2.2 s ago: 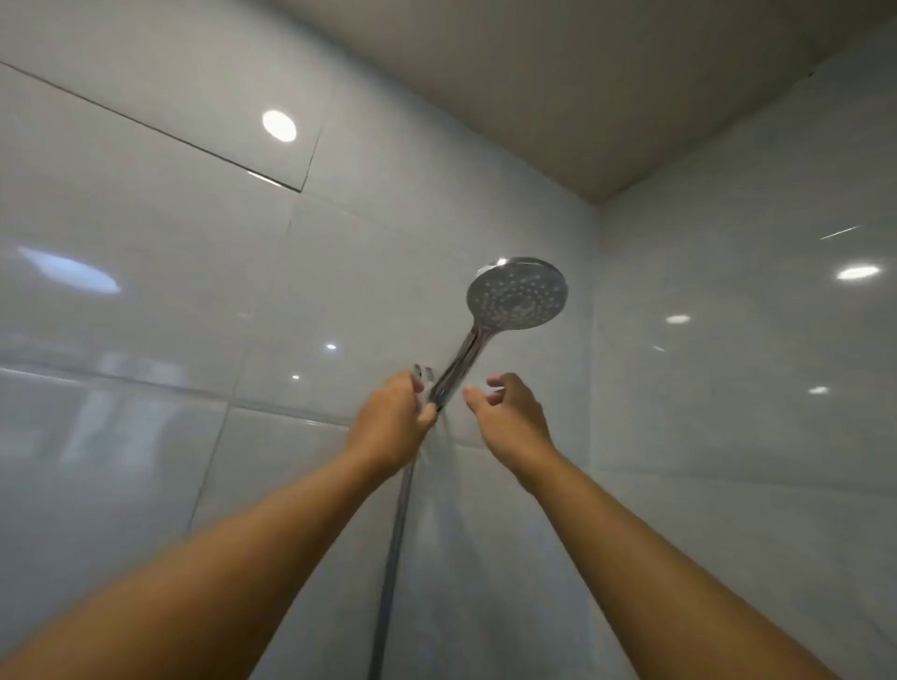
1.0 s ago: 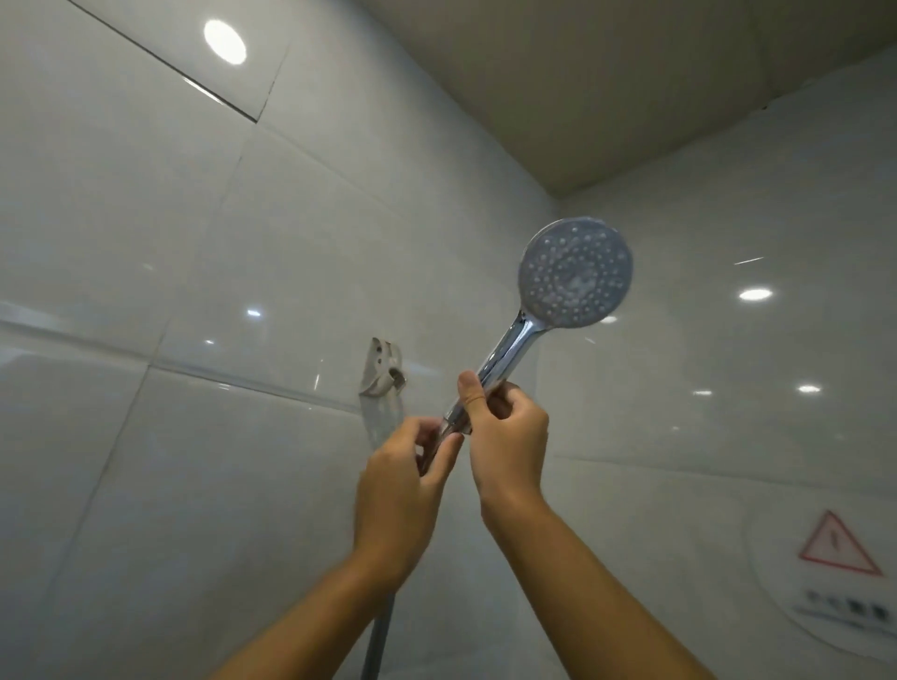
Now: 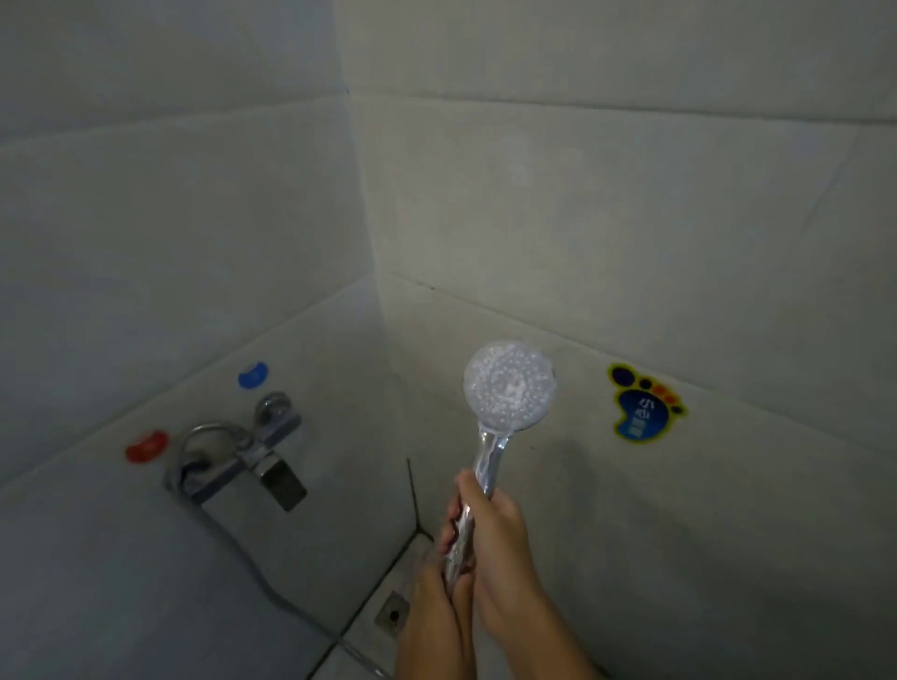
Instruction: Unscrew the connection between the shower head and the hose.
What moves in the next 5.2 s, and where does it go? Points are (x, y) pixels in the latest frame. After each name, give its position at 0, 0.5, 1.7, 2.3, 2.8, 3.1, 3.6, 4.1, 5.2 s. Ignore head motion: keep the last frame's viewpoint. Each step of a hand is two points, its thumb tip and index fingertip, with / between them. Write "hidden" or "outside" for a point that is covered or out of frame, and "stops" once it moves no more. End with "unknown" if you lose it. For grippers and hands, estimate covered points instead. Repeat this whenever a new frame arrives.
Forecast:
chrome handheld shower head: (496, 429) (505, 487) (515, 499) (515, 499) (513, 504) stops
gray metal shower hose: (273, 597) (284, 640) (278, 658) (290, 635) (272, 672) (286, 647) (290, 656) (286, 660) (282, 664)
left hand: (467, 565)/(449, 537) (476, 608)/(489, 645) (464, 630)/(459, 645) (455, 627)/(467, 651) (453, 633)/(465, 660) (462, 643)/(460, 654) (460, 635)/(462, 656) (456, 637)/(462, 658) (459, 641)/(465, 644)
right hand: (458, 472)/(460, 505) (470, 523)/(475, 555) (473, 529)/(473, 552) (472, 531)/(471, 558) (472, 536)/(469, 565) (471, 538)/(468, 565) (470, 535)/(468, 559) (465, 536)/(464, 564) (469, 540)/(467, 567)

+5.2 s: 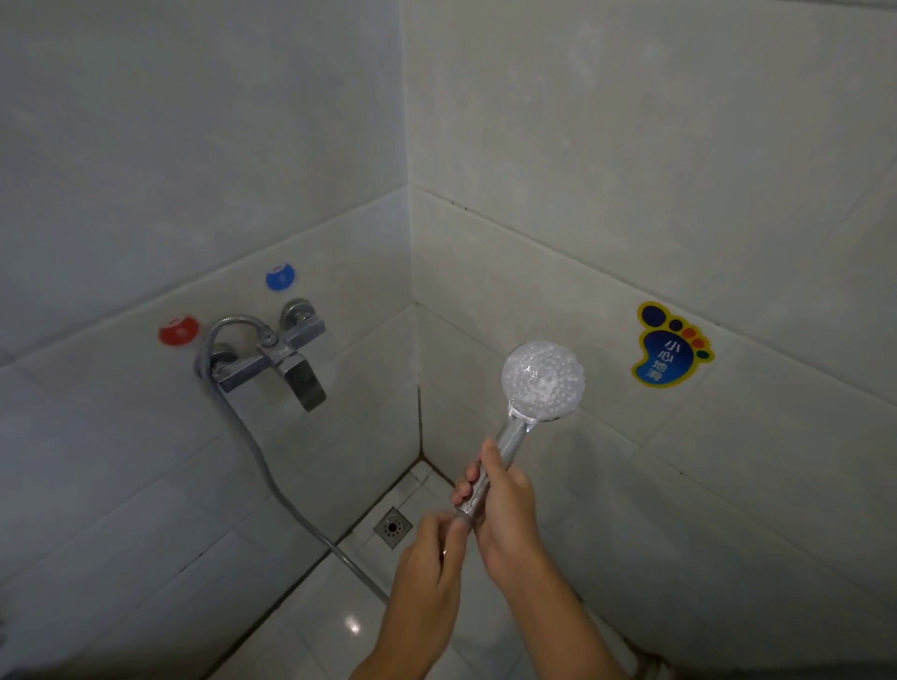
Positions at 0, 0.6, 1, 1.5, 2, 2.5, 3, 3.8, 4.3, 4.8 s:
chrome handheld shower head: (523, 416) (526, 416) (528, 416) (527, 420) (536, 418) (540, 486) (499, 569) (483, 611) (473, 614) (481, 614)
gray metal shower hose: (303, 522) (309, 513) (300, 520) (310, 513) (300, 521) (296, 494) (280, 487) (317, 544) (323, 567) (327, 565)
left hand: (464, 524)/(468, 529) (476, 535)/(465, 525) (478, 534)/(467, 525) (472, 537)/(463, 532) (451, 526)/(461, 546) (429, 573)/(438, 581) (437, 597)/(432, 603) (431, 626)/(430, 628) (435, 633)/(436, 629) (431, 644)/(429, 637)
right hand: (481, 442)/(477, 465) (484, 440)/(479, 461) (485, 439)/(480, 461) (484, 445)/(479, 465) (495, 437)/(488, 458) (509, 504)/(508, 522) (478, 593)/(479, 607) (476, 630)/(473, 644) (467, 632)/(466, 644) (475, 630)/(474, 643)

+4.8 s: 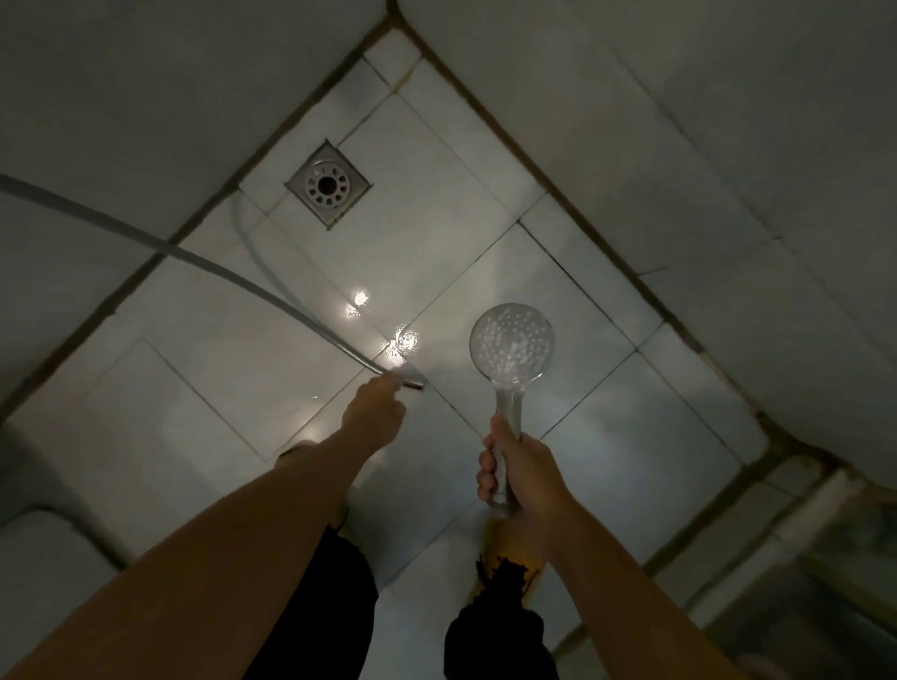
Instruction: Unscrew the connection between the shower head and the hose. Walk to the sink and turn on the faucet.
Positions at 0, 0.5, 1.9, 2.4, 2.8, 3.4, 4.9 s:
chrome handheld shower head: (509, 388) (491, 585) hidden hidden hidden hidden hidden
gray metal shower hose: (168, 248) outside outside hidden hidden hidden hidden
left hand: (396, 403)/(395, 387) outside unknown
right hand: (488, 420)/(483, 447) outside unknown

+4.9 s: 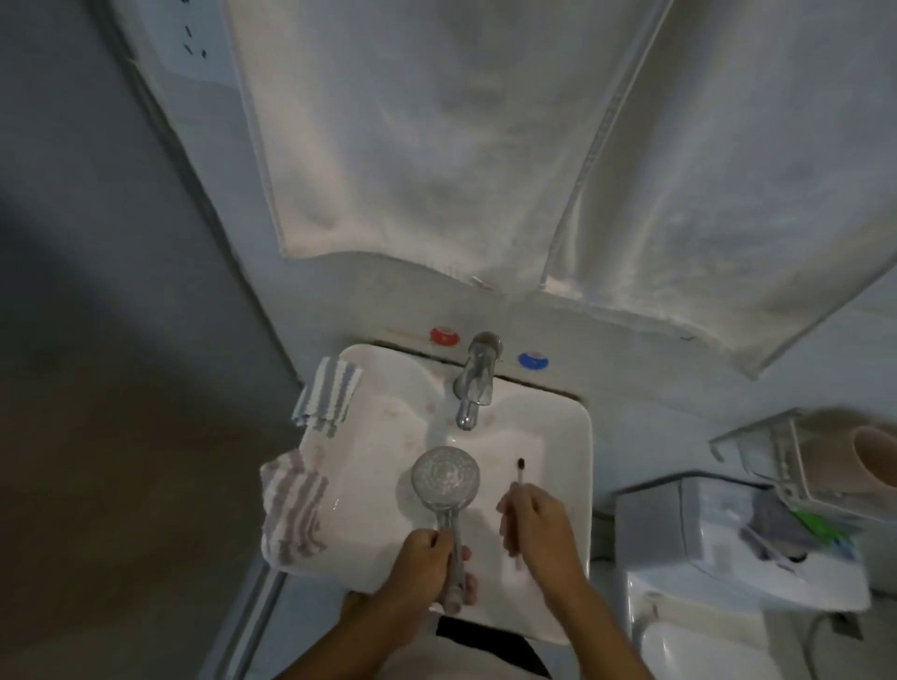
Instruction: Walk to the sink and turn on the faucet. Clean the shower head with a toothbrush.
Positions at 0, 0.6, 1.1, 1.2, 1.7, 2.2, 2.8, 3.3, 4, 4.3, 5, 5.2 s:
chrome handheld shower head: (447, 510) (436, 489) (446, 483) (447, 482) (446, 485) (446, 484) (447, 482) (448, 470) (447, 471) (447, 469) (447, 472) (446, 477)
white toothbrush with dark bristles: (520, 505) (520, 505) (520, 505) (520, 505) (520, 505) (520, 505) (520, 505) (520, 505) (525, 508) (525, 504) (502, 447) (490, 458)
left hand: (448, 537)/(461, 559) (427, 519)/(436, 539) (438, 507)/(445, 534) (437, 505)/(445, 532) (440, 505)/(443, 533) (440, 504)/(443, 532) (437, 504)/(443, 529) (441, 494)/(436, 523) (435, 495)/(442, 510) (435, 493)/(441, 506) (431, 487)/(427, 508) (430, 487)/(424, 507)
right hand: (518, 489)/(500, 517) (490, 353)/(464, 385) (490, 347)/(474, 369) (490, 346)/(475, 368) (489, 344)/(478, 364) (488, 343)/(477, 364) (493, 339)/(460, 358) (533, 529)/(532, 532) (527, 535)/(522, 532) (527, 522)/(528, 517) (519, 468)/(504, 481) (504, 465)/(501, 469)

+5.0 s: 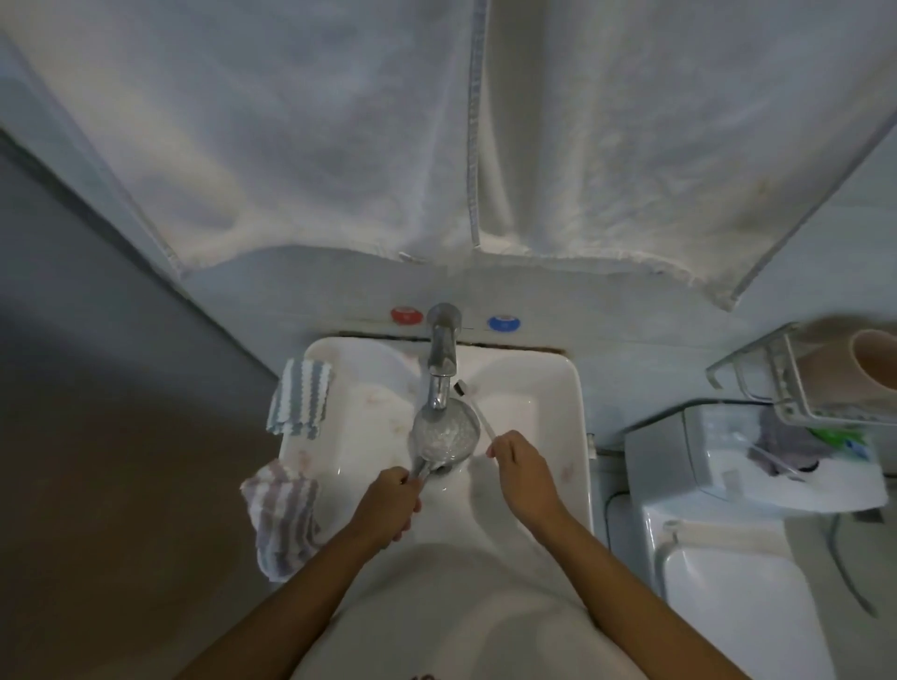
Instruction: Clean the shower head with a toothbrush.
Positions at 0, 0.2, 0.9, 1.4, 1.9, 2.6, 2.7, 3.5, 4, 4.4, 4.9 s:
chrome handheld shower head: (432, 457) (432, 463) (437, 454) (435, 447) (438, 438) (433, 432) (432, 432) (424, 434) (428, 431) (428, 429) (424, 435)
white toothbrush with dark bristles: (485, 422) (475, 435) (475, 437) (463, 447) (478, 433) (477, 432) (467, 448) (475, 439) (462, 454) (468, 446) (461, 459)
left hand: (417, 476)/(418, 497) (417, 476)/(414, 497) (423, 471)/(419, 490) (424, 465)/(423, 486) (422, 454)/(420, 475) (419, 451)/(418, 473) (419, 451)/(417, 472) (415, 450)/(415, 470) (417, 446)/(414, 470) (416, 446)/(414, 470) (413, 453)/(409, 473)
right hand: (504, 441)/(491, 457) (488, 441)/(487, 445) (484, 444)/(485, 442) (475, 452)/(474, 451) (489, 441)/(488, 440) (489, 442)/(488, 441) (478, 453)/(477, 451) (488, 447)/(487, 446) (472, 460)/(471, 459) (478, 454)/(478, 452) (472, 464)/(472, 463)

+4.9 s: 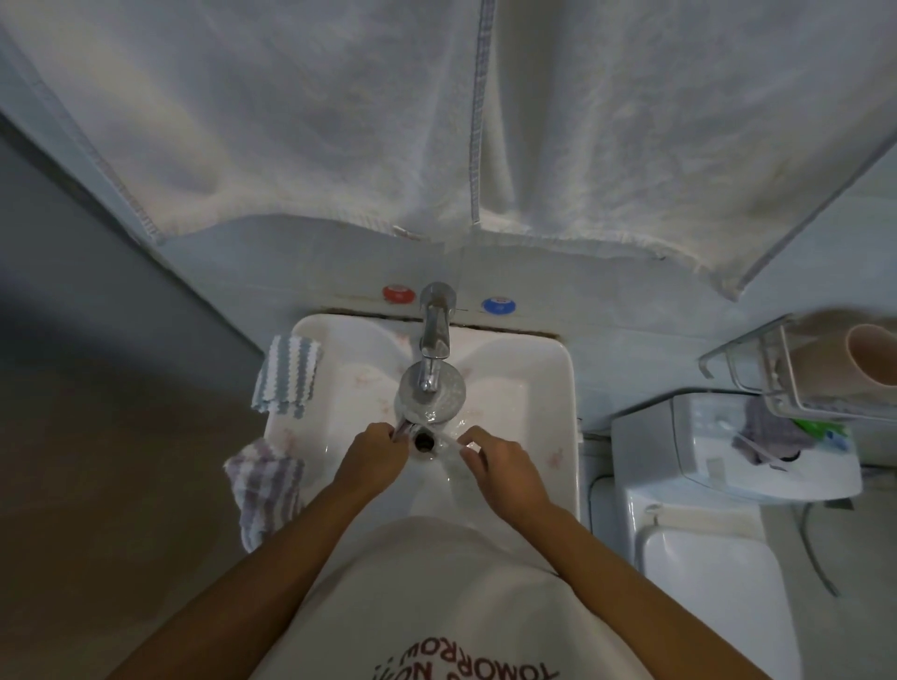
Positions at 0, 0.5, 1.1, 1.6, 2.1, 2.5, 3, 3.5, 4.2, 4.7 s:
chrome handheld shower head: (415, 416) (433, 401) (438, 407) (443, 406) (442, 404) (442, 404) (432, 405) (416, 417) (404, 414) (403, 413)
white toothbrush with dark bristles: (451, 442) (469, 433) (468, 438) (464, 442) (476, 433) (475, 430) (481, 418) (473, 421) (458, 430) (469, 418)
left hand: (403, 434)/(399, 454) (419, 414)/(410, 437) (424, 421)/(420, 448) (424, 434)/(431, 454) (406, 413)/(434, 440) (406, 418)/(434, 441) (409, 423)/(420, 448) (408, 425)/(407, 460) (405, 413)/(402, 455) (405, 413)/(403, 452)
right hand: (463, 447)/(462, 445) (489, 444)/(484, 440) (487, 448)/(480, 447) (487, 452)/(481, 452) (498, 445)/(492, 447) (494, 442)/(488, 444) (502, 432)/(494, 431) (493, 430)/(488, 431) (477, 438)/(473, 441) (489, 429)/(485, 430)

